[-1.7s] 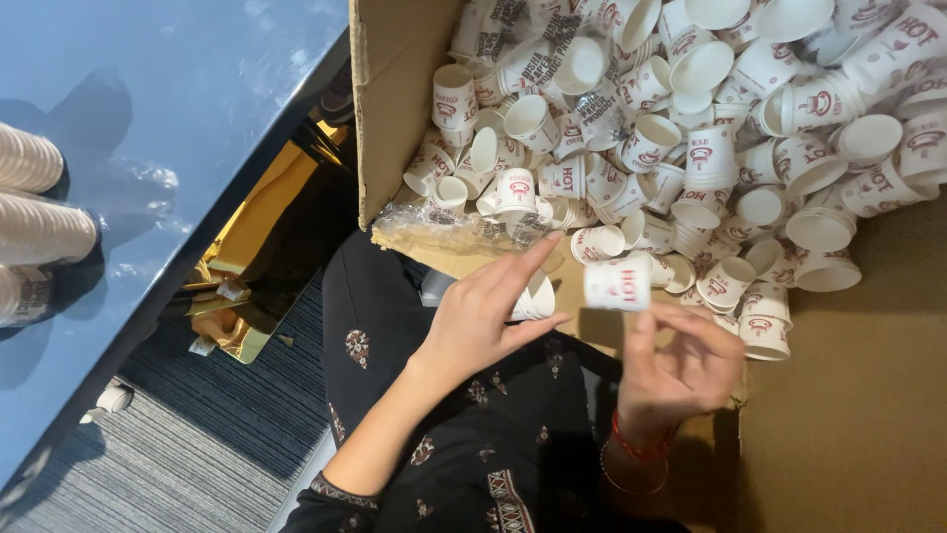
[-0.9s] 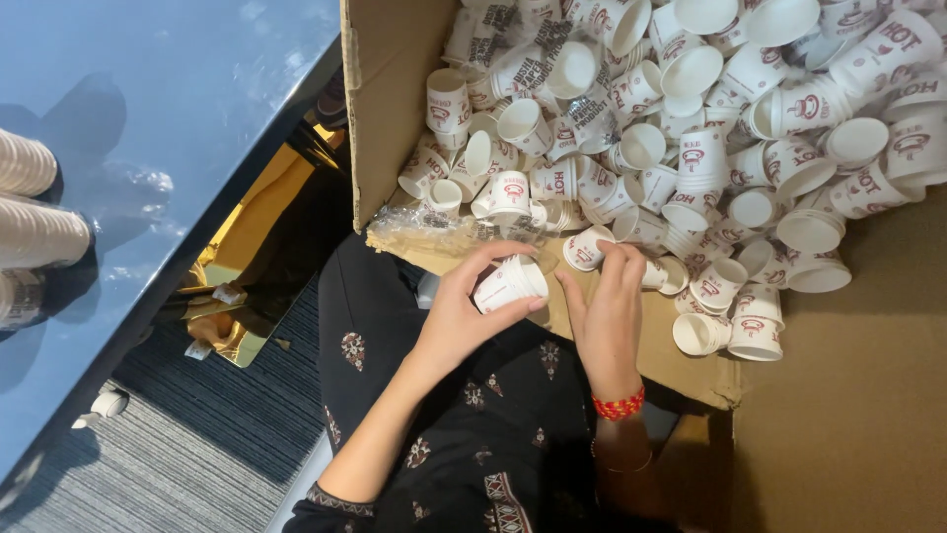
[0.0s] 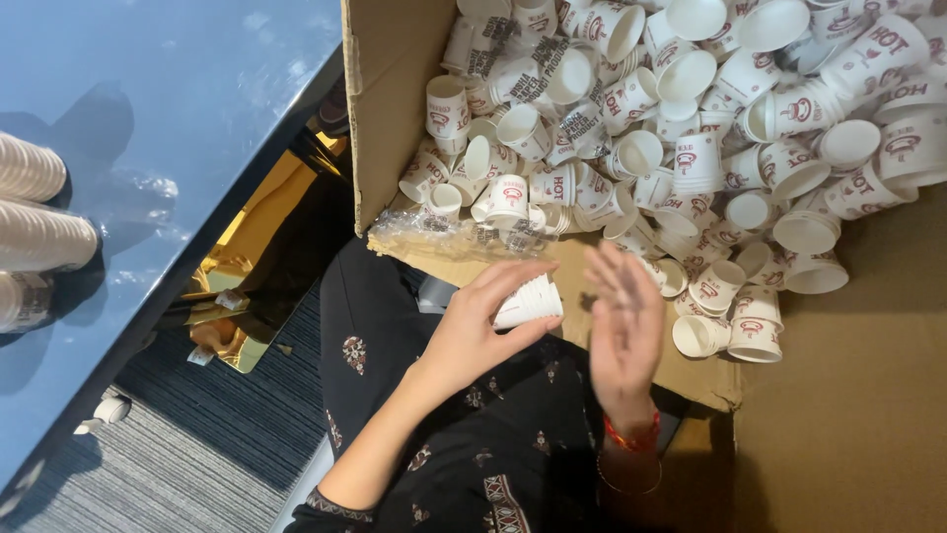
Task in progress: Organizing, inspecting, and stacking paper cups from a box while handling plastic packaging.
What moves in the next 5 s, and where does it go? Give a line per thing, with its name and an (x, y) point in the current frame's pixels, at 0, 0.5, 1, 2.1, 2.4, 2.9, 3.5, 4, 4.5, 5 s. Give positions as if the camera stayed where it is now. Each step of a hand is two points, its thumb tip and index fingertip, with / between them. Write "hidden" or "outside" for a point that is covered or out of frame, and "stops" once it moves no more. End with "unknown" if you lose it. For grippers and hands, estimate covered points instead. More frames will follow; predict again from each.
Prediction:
stack of small paper cups: (528, 302) (524, 301) (529, 304) (512, 293) (507, 286) (496, 286) (504, 304) (451, 271) (505, 288) (519, 316)
crumpled clear plastic wrapper: (441, 234) (441, 234) (441, 234) (441, 234) (441, 234) (441, 234) (441, 234) (492, 247) (577, 245) (621, 318)
small white paper cup: hidden hidden (549, 205) (550, 209) (543, 242) hidden hidden hidden hidden hidden
white paper cup with red logo: (506, 198) (506, 198) (506, 198) (506, 198) (506, 198) (506, 198) (506, 198) (529, 220) (676, 240) (564, 300)
left hand: (555, 328)/(552, 266) (551, 320)/(542, 262) (556, 329)/(556, 266) (538, 315)/(528, 252) (533, 306)/(514, 238) (528, 306)/(504, 246) (535, 312)/(511, 235) (484, 273)/(458, 228) (533, 296)/(515, 249) (550, 333)/(541, 257)
right hand: (587, 314)/(611, 262) (631, 284)/(634, 273) (571, 307)/(565, 291) (565, 239)/(562, 214) (573, 271)/(584, 250) (570, 232)/(562, 208) (566, 301)/(554, 283) (518, 247)/(513, 217) (642, 267)/(695, 222) (562, 298)/(563, 277)

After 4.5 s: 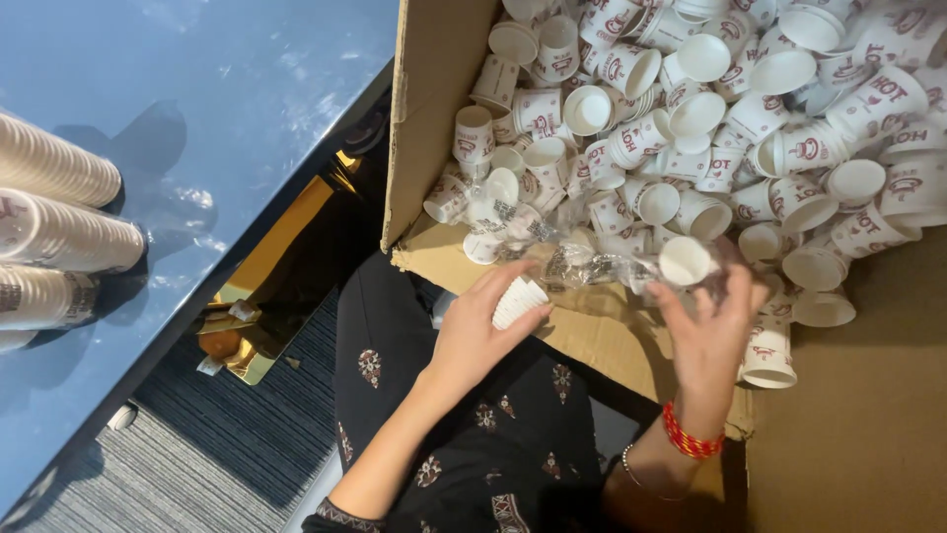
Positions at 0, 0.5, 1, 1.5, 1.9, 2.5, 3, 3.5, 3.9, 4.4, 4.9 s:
stack of small paper cups: (519, 303) (534, 330) (506, 330) (443, 331) (474, 326) (487, 318) (432, 321) (482, 334) (492, 315) (479, 309) (493, 301)
crumpled clear plastic wrapper: (592, 264) (681, 355) stops
white paper cup with red logo: (685, 262) (580, 314) (533, 330) hidden hidden hidden hidden hidden hidden hidden hidden
small white paper cup: hidden hidden hidden hidden hidden hidden (516, 195) (526, 207) (514, 284) hidden hidden
left hand: (547, 312)/(530, 266) (562, 348)/(556, 274) (527, 358)/(541, 299) (475, 342)/(450, 296) (498, 343)/(483, 281) (519, 337)/(501, 282) (460, 333)/(436, 280) (504, 350)/(486, 291) (521, 331)/(476, 241) (507, 328)/(485, 272) (519, 327)/(491, 243)
right hand: (651, 288)/(703, 247) (574, 315)/(576, 294) (559, 328)/(535, 275) (499, 289)/(452, 249) (534, 278)/(547, 236) (525, 292)/(528, 261) (662, 280)/(652, 265) (522, 241)/(523, 216) (547, 295)/(541, 292) (599, 257)/(604, 238) (539, 263)/(555, 246)

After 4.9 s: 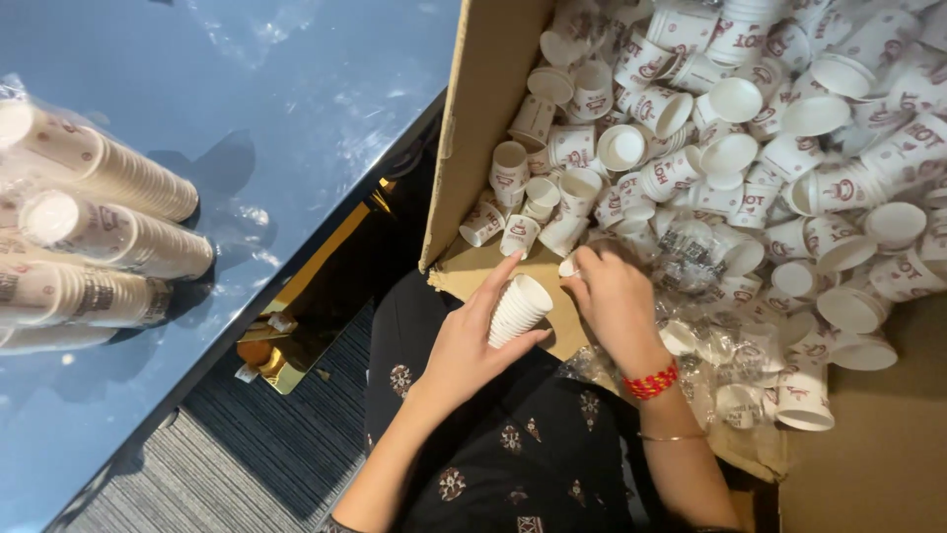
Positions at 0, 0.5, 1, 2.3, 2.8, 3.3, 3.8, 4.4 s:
stack of small paper cups: (518, 311) (497, 304) (499, 304) (504, 307) (492, 305) (503, 306) (496, 308) (504, 308)
small white paper cup: hidden (562, 205) (521, 261) hidden hidden hidden hidden hidden
short stack of nested paper cups: hidden hidden hidden (546, 237) (563, 230) (567, 230) (574, 229) (580, 240)
left hand: (543, 337)/(518, 255) (530, 325)/(505, 266) (532, 328)/(491, 236) (531, 337)/(494, 247) (518, 330)/(493, 260) (527, 334)/(502, 260) (520, 333)/(497, 261) (528, 335)/(504, 261)
right hand: (563, 278)/(579, 262) (555, 249)/(547, 228) (557, 271)/(554, 264) (539, 278)/(532, 267) (578, 256)/(576, 242) (546, 234)/(577, 232) (601, 240)/(585, 230) (610, 255)/(608, 238)

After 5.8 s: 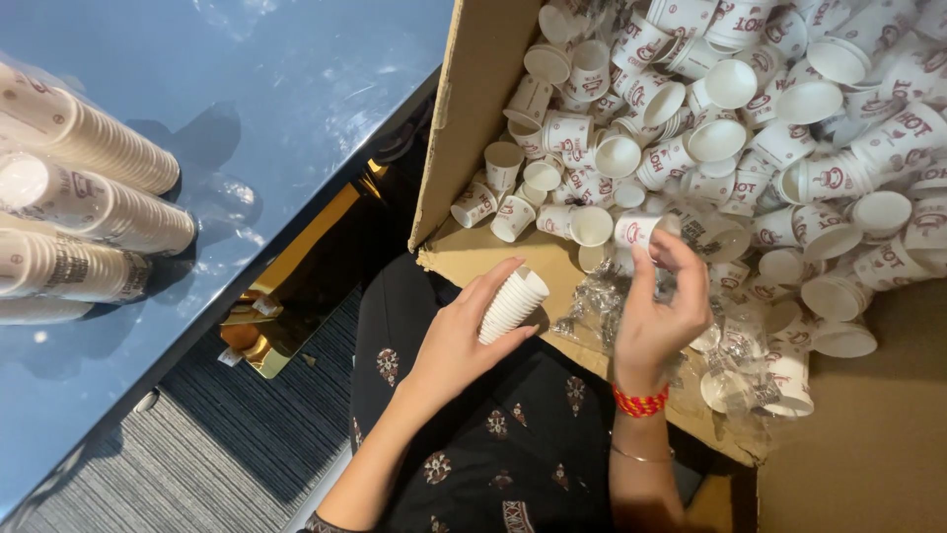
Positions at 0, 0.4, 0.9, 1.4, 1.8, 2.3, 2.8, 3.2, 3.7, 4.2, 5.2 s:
stack of small paper cups: (512, 305) (484, 315) (238, 293) (187, 251) (179, 235) (171, 186) stops
clear printed plastic sleeve: hidden hidden hidden (634, 313) (634, 313) (634, 313) (634, 313) (661, 318) (675, 259) (522, 380) (123, 174)
small white paper cup: (641, 232) (494, 292) hidden hidden hidden hidden hidden hidden hidden hidden hidden
left hand: (531, 332)/(514, 257) (509, 344)/(489, 273) (175, 283)/(218, 263) (152, 283)/(182, 245) (188, 275)/(232, 240) (300, 302)/(330, 291) (444, 314)/(455, 310) (544, 324)/(548, 304) (518, 328)/(527, 291) (342, 319)/(355, 327) (63, 241)/(45, 237)
right hand: (636, 252)/(651, 240) (532, 313)/(512, 294) (428, 339)/(418, 306) (271, 324)/(242, 244) (156, 285)/(137, 214) (283, 265)/(288, 186) (708, 340)/(729, 321) (626, 363)/(639, 337) (625, 298)/(626, 287) (448, 292)/(438, 260) (69, 155)/(102, 167)

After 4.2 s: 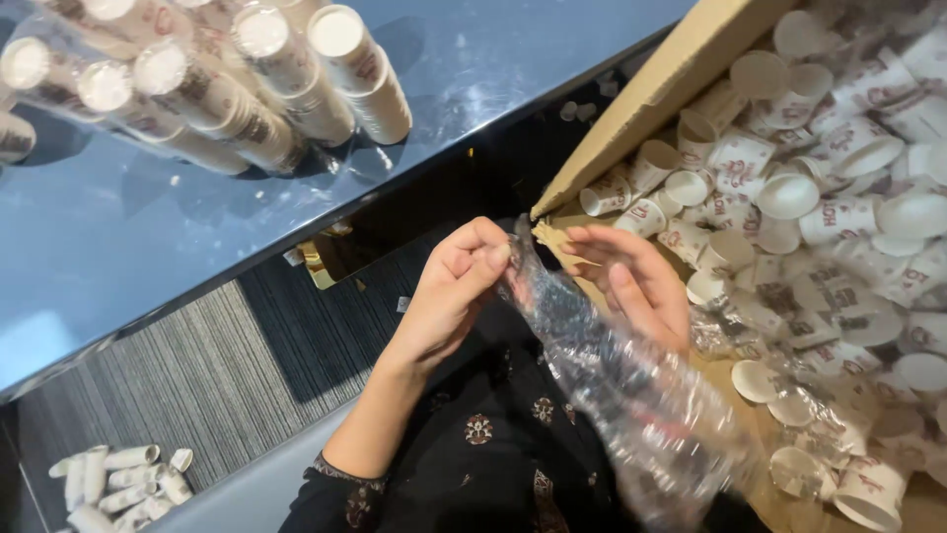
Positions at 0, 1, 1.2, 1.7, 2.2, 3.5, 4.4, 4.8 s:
stack of small paper cups: (360, 74) (360, 74) (360, 74) (366, 83) (444, 218) (813, 401) (802, 386) (843, 377)
clear printed plastic sleeve: (621, 378) (338, 40) (305, 63) (369, 64) (449, 242) (836, 421) (791, 382) (821, 369)
left hand: (499, 248)/(506, 261) (302, 79)/(289, 68) (322, 104)/(319, 112) (330, 131)/(329, 120) (382, 146)/(391, 139) (793, 441)/(852, 375) (778, 413)/(808, 350) (825, 405)/(889, 339)
right hand: (606, 263)/(604, 229) (340, 1)/(358, 23) (353, 4)/(363, 25) (386, 91)/(391, 92) (458, 123)/(458, 123) (932, 458)/(938, 490) (770, 432)/(810, 406) (882, 427)/(874, 408)

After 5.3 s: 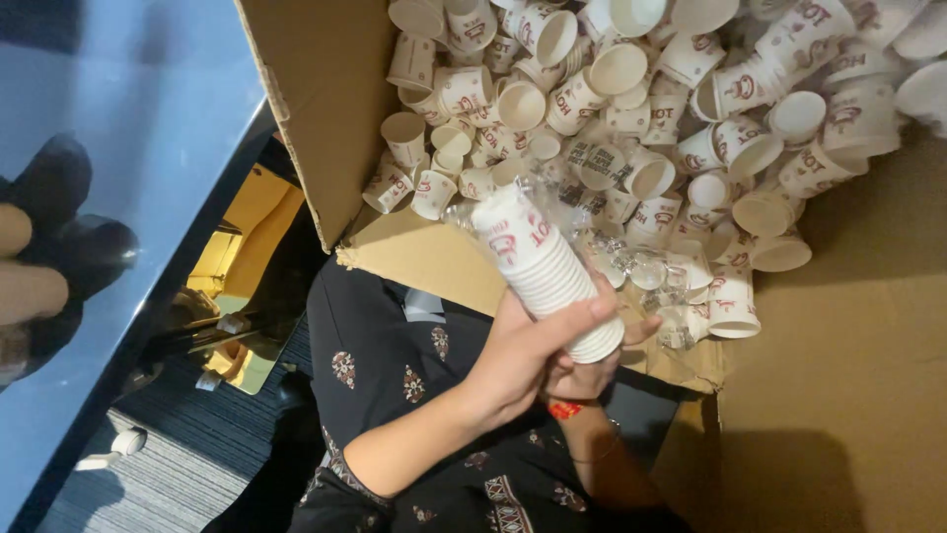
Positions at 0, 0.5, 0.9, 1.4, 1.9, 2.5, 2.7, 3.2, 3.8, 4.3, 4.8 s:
stack of small paper cups: (547, 271) (378, 253) outside outside outside stops
clear printed plastic sleeve: (539, 259) (374, 251) outside outside outside stops
small white paper cup: hidden hidden hidden hidden hidden (507, 194) (507, 194) (494, 204) (544, 228) (523, 254) (539, 236)
small white paper cup: hidden hidden hidden hidden hidden hidden hidden hidden hidden (490, 265) (455, 252)
left hand: (595, 301)/(595, 278) (456, 259)/(447, 246) (147, 335)/(51, 373) outside outside (386, 340)/(389, 337) (449, 354)/(452, 344) (443, 315)/(448, 302) (485, 213)/(496, 189) (504, 284)/(494, 225) (472, 274)/(460, 222)
right hand: (575, 324)/(595, 284) (537, 320)/(556, 292) (581, 303)/(605, 278) (566, 302)/(584, 274) (622, 246)/(658, 229) (610, 278)/(649, 234) (509, 269)/(519, 223) (497, 223)/(508, 216) (561, 242)/(560, 235) (527, 267)/(535, 263) (550, 251)/(551, 244)

